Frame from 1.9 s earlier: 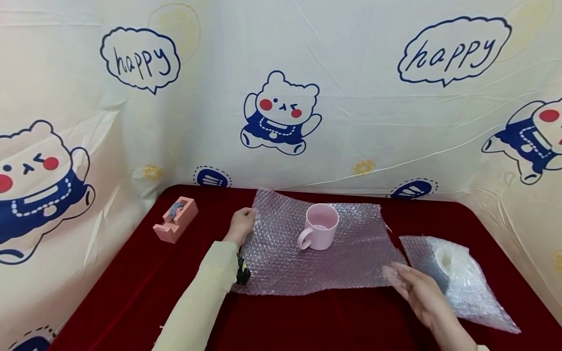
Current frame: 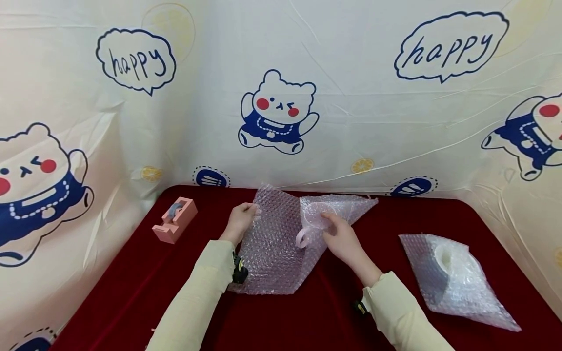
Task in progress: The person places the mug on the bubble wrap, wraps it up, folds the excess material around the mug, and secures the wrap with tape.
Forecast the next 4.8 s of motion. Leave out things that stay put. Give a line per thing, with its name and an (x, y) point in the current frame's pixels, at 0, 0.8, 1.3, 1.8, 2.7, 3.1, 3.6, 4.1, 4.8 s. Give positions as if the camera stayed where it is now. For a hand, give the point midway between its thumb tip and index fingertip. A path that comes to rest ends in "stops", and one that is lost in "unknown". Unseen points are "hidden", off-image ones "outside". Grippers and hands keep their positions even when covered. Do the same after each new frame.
bubble wrap sheet: (295, 238) (295, 239) (294, 238) (293, 237) (298, 239) (304, 241) (306, 242) (307, 242) (311, 240)
left hand: (247, 206) (247, 206) (247, 206) (247, 204) (282, 194) (302, 203) (310, 211) (310, 212) (304, 208)
right hand: (316, 223) (312, 228) (314, 235) (317, 237) (316, 237) (316, 236) (316, 236) stops

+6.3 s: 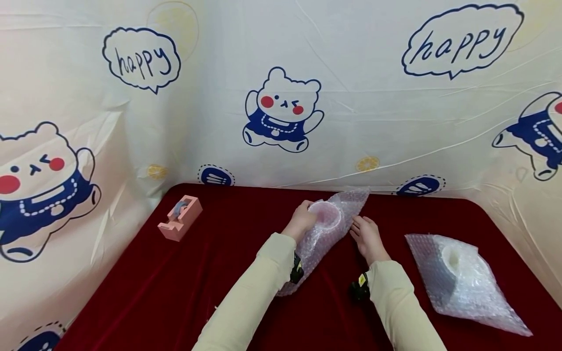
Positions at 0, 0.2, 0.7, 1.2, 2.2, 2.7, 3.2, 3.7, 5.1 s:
bubble wrap sheet: (322, 234) (323, 234) (324, 234) (323, 235) (323, 235) (321, 235) (319, 238) (315, 240) (308, 245)
left hand: (307, 211) (307, 212) (307, 211) (307, 211) (307, 211) (308, 212) (311, 210) (306, 207) (283, 246)
right hand: (352, 218) (350, 216) (344, 203) (334, 204) (328, 197) (327, 199) stops

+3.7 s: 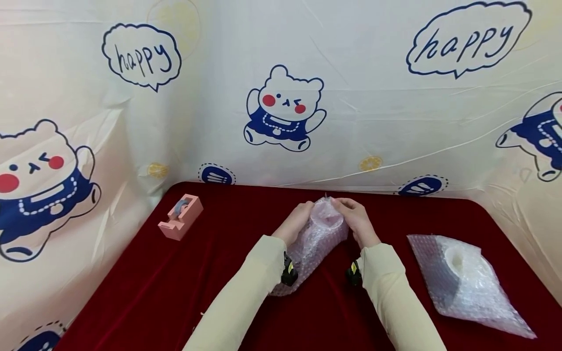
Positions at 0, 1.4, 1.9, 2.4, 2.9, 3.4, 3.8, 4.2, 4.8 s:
bubble wrap sheet: (316, 240) (310, 245) (310, 245) (311, 243) (314, 241) (319, 237) (322, 234) stops
left hand: (308, 207) (285, 246) (286, 245) (287, 243) (283, 229) (292, 239) (300, 235) (305, 229) (308, 225)

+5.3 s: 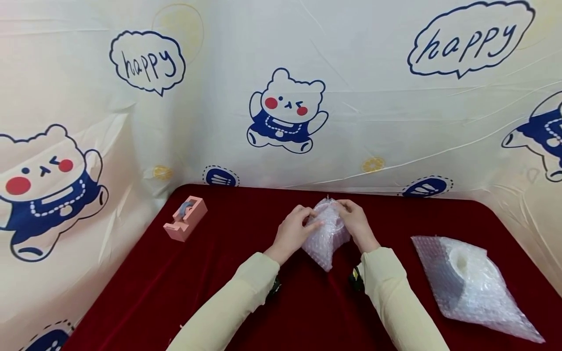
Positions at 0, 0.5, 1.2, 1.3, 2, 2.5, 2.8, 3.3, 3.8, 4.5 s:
left hand: (313, 221) (312, 219) (311, 210) (311, 210) (312, 211) (312, 213) (312, 213) (308, 207) (240, 195) (162, 215)
right hand: (328, 204) (327, 202) (328, 201) (328, 202) (326, 201) (318, 210) stops

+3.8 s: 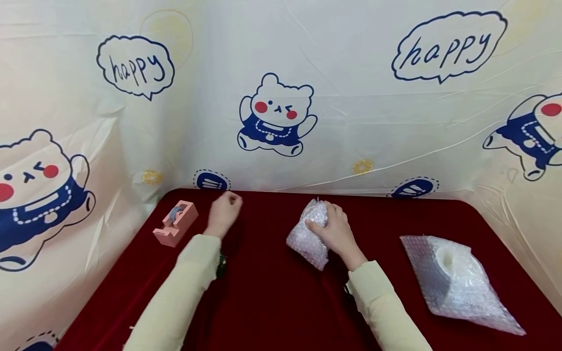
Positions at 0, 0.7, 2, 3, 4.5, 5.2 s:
left hand: (231, 199) (151, 220) (159, 227) (154, 226) (144, 226) unknown

